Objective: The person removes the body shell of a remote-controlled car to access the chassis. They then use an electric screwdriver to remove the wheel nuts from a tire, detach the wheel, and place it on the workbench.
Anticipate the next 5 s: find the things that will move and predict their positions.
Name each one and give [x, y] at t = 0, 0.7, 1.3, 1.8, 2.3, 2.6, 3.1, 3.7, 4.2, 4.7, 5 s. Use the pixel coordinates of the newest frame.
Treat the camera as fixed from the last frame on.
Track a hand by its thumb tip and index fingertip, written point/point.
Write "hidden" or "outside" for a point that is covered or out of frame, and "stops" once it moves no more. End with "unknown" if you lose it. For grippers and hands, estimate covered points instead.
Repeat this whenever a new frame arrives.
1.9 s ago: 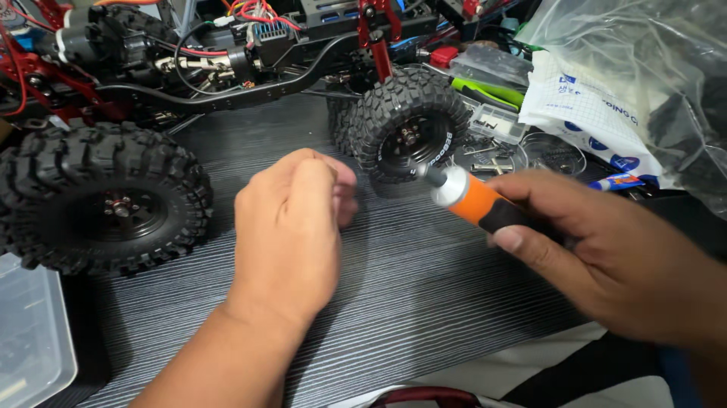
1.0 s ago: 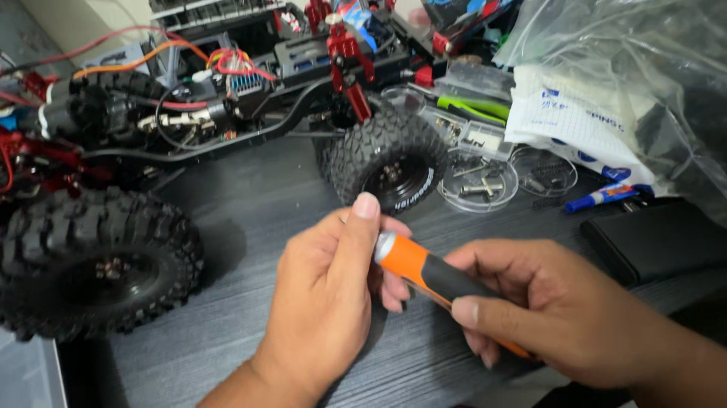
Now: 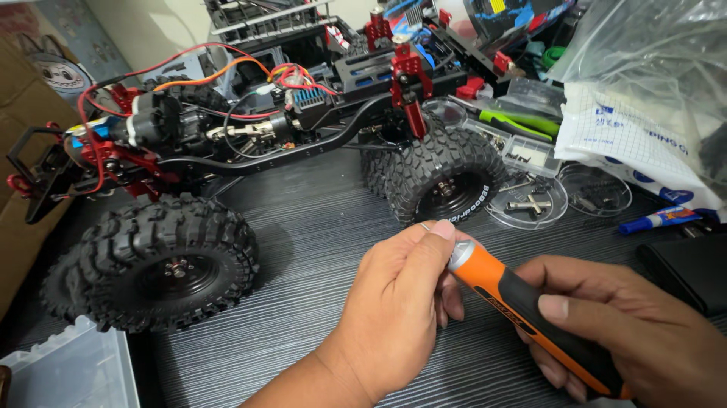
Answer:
orange and black electric screwdriver: [525, 306] [555, 332] [582, 310] [590, 287] [583, 265] [577, 283] [565, 317] [586, 346] [555, 327] [537, 317] [533, 308]
left hand: [439, 231]/[476, 262] [482, 238]/[493, 272] [519, 267]/[507, 272] [527, 265]/[513, 258] [507, 246]/[500, 267] [519, 251]/[502, 276] [528, 264]/[504, 269] [508, 269]/[473, 294] [461, 237]/[412, 179] [453, 213]/[433, 175] [452, 214]/[436, 175]
right hand: [540, 301]/[522, 303] [570, 316]/[537, 316] [646, 293]/[555, 277] [643, 287]/[597, 258] [649, 268]/[614, 239] [599, 294]/[592, 262] [579, 316]/[570, 330] [612, 366]/[559, 346] [585, 326]/[528, 327] [569, 312]/[507, 314] [566, 304]/[508, 306]

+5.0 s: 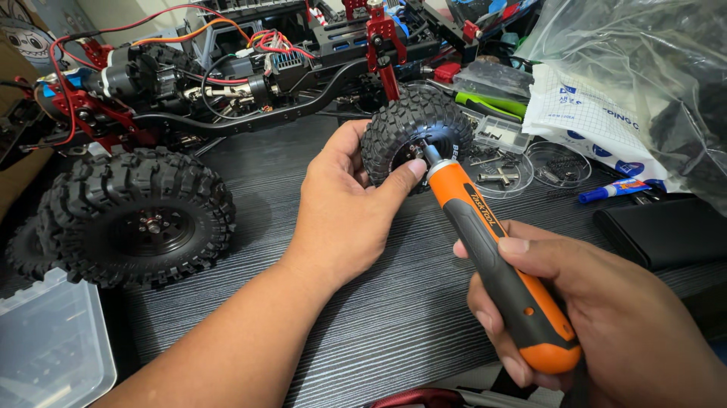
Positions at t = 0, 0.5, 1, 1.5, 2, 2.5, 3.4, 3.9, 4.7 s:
orange and black electric screwdriver: [492, 252] [490, 253] [487, 257] [487, 254] [487, 247] [477, 255] [483, 251] [485, 248] [479, 254]
right hand: [520, 243]/[471, 253] [518, 244]/[467, 253] [516, 244]/[469, 255] [516, 240]/[458, 253] [511, 237]/[464, 239] [473, 266]/[474, 275] [472, 292]/[468, 247] [479, 290]/[465, 245] [475, 273]/[472, 287]

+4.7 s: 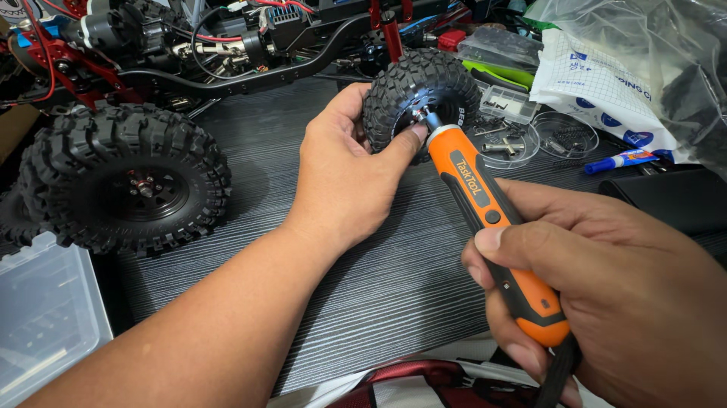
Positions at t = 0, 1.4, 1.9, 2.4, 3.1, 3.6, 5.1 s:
orange and black electric screwdriver: [487, 219] [495, 222] [498, 222] [503, 216] [501, 217] [497, 220] [499, 223]
right hand: [484, 237]/[479, 253] [507, 237]/[484, 250] [525, 220]/[466, 207] [533, 209]/[470, 236] [537, 216]/[464, 199] [532, 222]/[475, 233] [526, 230]/[479, 257]

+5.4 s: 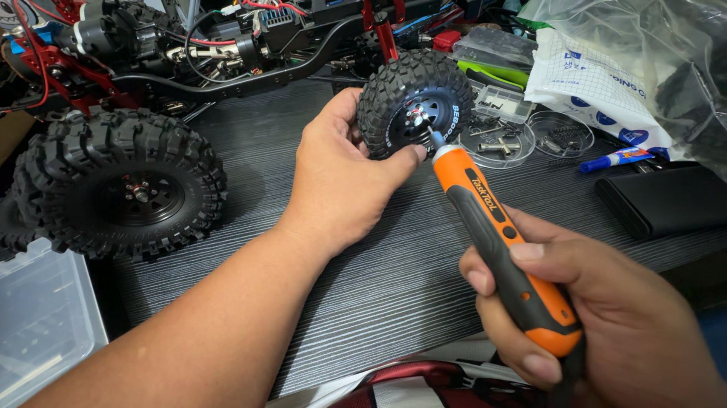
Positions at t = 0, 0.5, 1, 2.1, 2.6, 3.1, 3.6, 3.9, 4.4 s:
orange and black electric screwdriver: [495, 236] [485, 231] [484, 230] [487, 227] [486, 228] [484, 229] [485, 238] [476, 232] [477, 233]
right hand: [520, 246]/[473, 270] [506, 245]/[457, 261] [508, 241]/[458, 262] [526, 232]/[473, 201] [524, 236]/[478, 206] [524, 236]/[478, 215] [524, 242]/[472, 205] [517, 236]/[465, 205] [523, 239]/[466, 207]

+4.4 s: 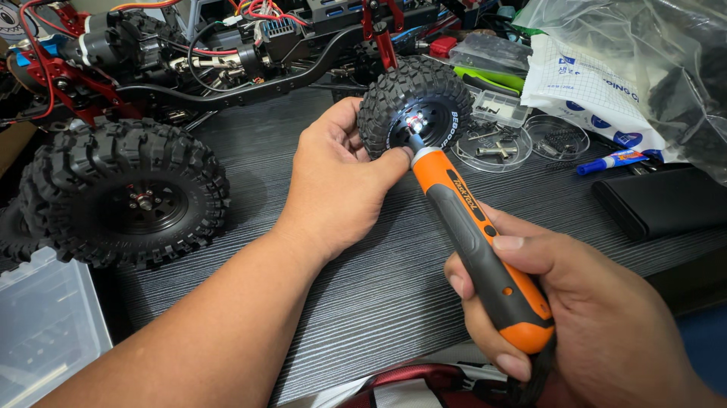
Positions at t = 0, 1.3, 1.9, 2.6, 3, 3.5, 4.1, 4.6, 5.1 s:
left hand: [409, 153]/[403, 114] [406, 152]/[403, 119] [408, 152]/[405, 118] [399, 141]/[394, 107] stops
right hand: [517, 244]/[461, 213] [503, 238]/[460, 259] [505, 238]/[461, 261] [514, 235]/[457, 274] [506, 231]/[444, 252] [499, 234]/[439, 243] [502, 225]/[435, 232] [506, 231]/[438, 222] [503, 232]/[438, 209]

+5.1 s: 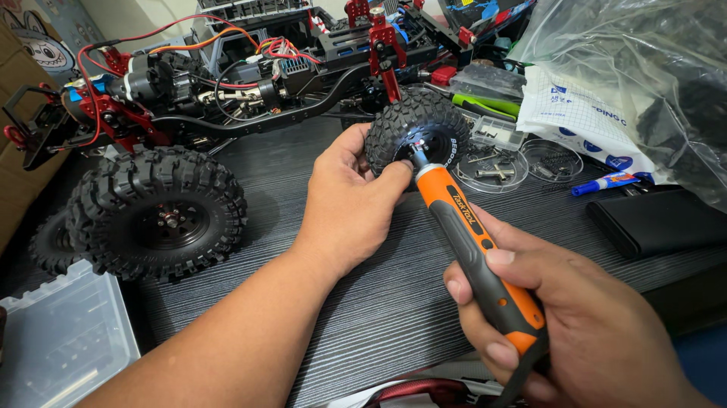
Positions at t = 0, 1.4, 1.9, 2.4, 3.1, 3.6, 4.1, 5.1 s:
orange and black electric screwdriver: [471, 248] [474, 244] [476, 245] [476, 246] [498, 264] [485, 257] stops
right hand: [501, 253]/[441, 230] [505, 250]/[451, 216] [504, 246]/[446, 241] [507, 252]/[448, 239] [531, 279]/[486, 222] [517, 264]/[463, 237] [517, 258]/[459, 264] [516, 262]/[481, 220]

